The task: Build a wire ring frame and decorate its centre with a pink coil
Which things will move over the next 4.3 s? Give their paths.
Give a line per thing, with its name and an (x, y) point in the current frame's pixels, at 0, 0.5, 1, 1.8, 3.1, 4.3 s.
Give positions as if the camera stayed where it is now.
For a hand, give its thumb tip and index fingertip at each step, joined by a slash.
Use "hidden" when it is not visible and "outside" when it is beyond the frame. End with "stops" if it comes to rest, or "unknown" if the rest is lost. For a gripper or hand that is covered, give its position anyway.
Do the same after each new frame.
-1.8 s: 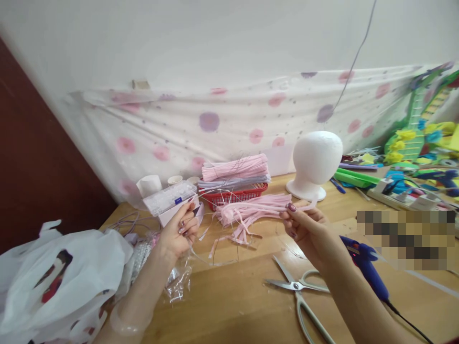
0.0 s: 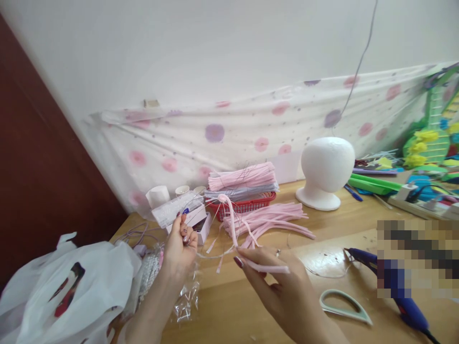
wire ring frame with pink pipe-cleaner coil: (222, 212) (230, 223) (245, 252) (248, 253) (250, 300) (237, 293)
left hand: (179, 213)/(184, 215) (188, 212)/(188, 219) (197, 217)/(199, 222) (197, 220)/(203, 224) (209, 305)/(206, 304) (236, 327)/(235, 301)
right hand: (242, 262)/(234, 260) (274, 267)/(256, 241) (296, 281)/(274, 226) (287, 266)/(259, 251) (275, 290)/(256, 285) (263, 293)/(241, 280)

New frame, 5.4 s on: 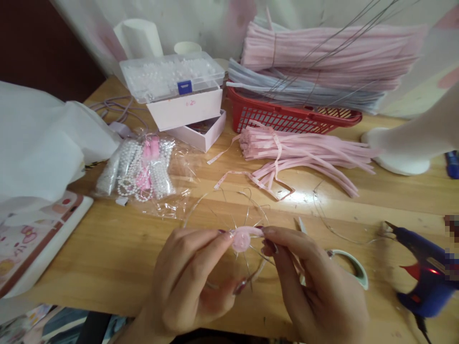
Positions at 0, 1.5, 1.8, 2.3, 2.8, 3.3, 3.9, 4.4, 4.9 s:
wire ring frame with pink pipe-cleaner coil: (240, 241) (245, 244) (242, 243) (245, 251) (242, 246) (240, 244) (239, 245) (237, 248) (245, 253)
left hand: (237, 274)/(239, 229) (242, 275)/(240, 257) (227, 282)/(218, 299) (180, 265)/(174, 265) (189, 234)/(187, 231) (191, 243)/(186, 247) (195, 250)/(194, 249) (217, 292)/(204, 233) (250, 288)/(241, 219)
right hand: (281, 248)/(264, 237) (271, 283)/(273, 254) (270, 283)/(272, 256) (272, 287)/(273, 261) (269, 285)/(268, 259) (268, 285)/(266, 257) (267, 286)/(266, 259) (265, 289)/(265, 259) (291, 282)/(278, 267)

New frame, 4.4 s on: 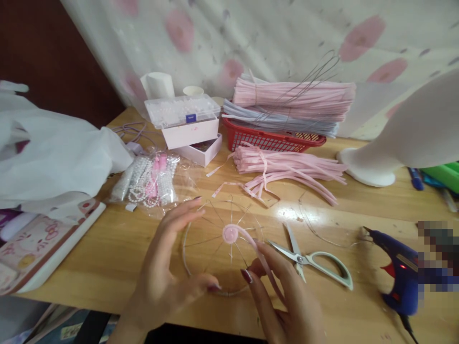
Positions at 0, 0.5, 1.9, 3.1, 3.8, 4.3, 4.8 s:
wire ring frame with pink pipe-cleaner coil: (229, 236) (236, 242) (235, 247) stops
blue hot glue gun: (402, 265) (402, 265) (402, 265) (402, 265) (349, 252) (318, 245) (309, 240)
left hand: (213, 266)/(203, 223) (240, 271)/(232, 211) (231, 251)/(238, 238) (239, 269)/(236, 230) (242, 279)/(237, 227) stops
right hand: (253, 273)/(252, 246) (274, 267)/(263, 254) (294, 244)/(292, 240) unknown

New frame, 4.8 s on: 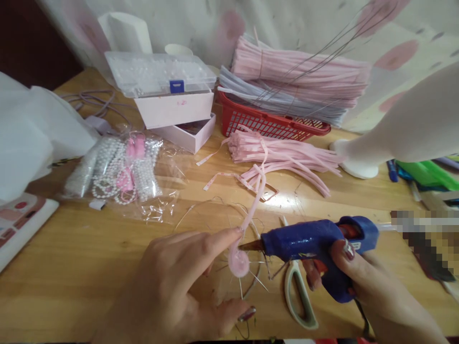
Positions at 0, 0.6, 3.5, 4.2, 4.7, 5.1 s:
blue hot glue gun: (324, 247) (328, 249) (384, 262) stops
left hand: (246, 300)/(241, 235) (246, 297)/(242, 234) (239, 290)/(238, 237) (238, 301)/(237, 237) (237, 295)/(233, 236) (240, 295)/(236, 235)
right hand: (332, 244)/(308, 276) (334, 250)/(319, 284) (375, 312)/(354, 295) (266, 226)/(270, 230) (292, 265)/(280, 261) (308, 274)/(296, 265)

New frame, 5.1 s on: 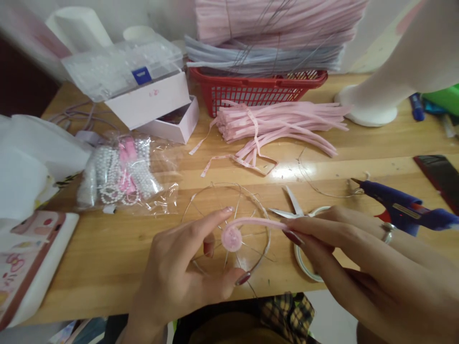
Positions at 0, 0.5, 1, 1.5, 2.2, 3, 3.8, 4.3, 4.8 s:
wire ring frame with pink pipe-cleaner coil: (231, 238) (232, 237) (236, 233) (238, 220) (239, 217) (240, 216) (244, 220) (238, 223) (239, 224)
left hand: (242, 262)/(229, 212) (251, 279)/(230, 212) (262, 272)/(226, 206) (245, 264)/(214, 206) (254, 244)/(221, 185) (265, 237)/(215, 191) (230, 219)/(208, 183) (117, 216)/(110, 206) (102, 211)/(104, 217)
right hand: (301, 235)/(288, 229) (297, 266)/(277, 258) unknown

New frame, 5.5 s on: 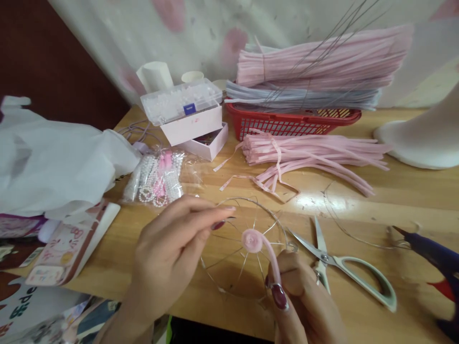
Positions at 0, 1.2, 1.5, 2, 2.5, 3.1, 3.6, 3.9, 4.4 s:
small white card piece: (229, 218) (242, 234) (241, 234) (238, 236) (235, 238) (234, 253) (225, 248) (226, 253) (234, 261)
left hand: (206, 217)/(232, 210) (220, 218)/(249, 238) (219, 221)/(247, 241) (215, 224)/(242, 236) (215, 222)/(244, 236) (217, 231)/(247, 251) (210, 232)/(212, 229) (214, 239)/(218, 231) (227, 249)/(223, 226)
right hand: (276, 287)/(273, 311) (271, 286)/(271, 309) (270, 290)/(272, 311) (267, 288)/(268, 309) (270, 288)/(268, 307) (270, 287)/(267, 305) (266, 291)/(268, 307) stops

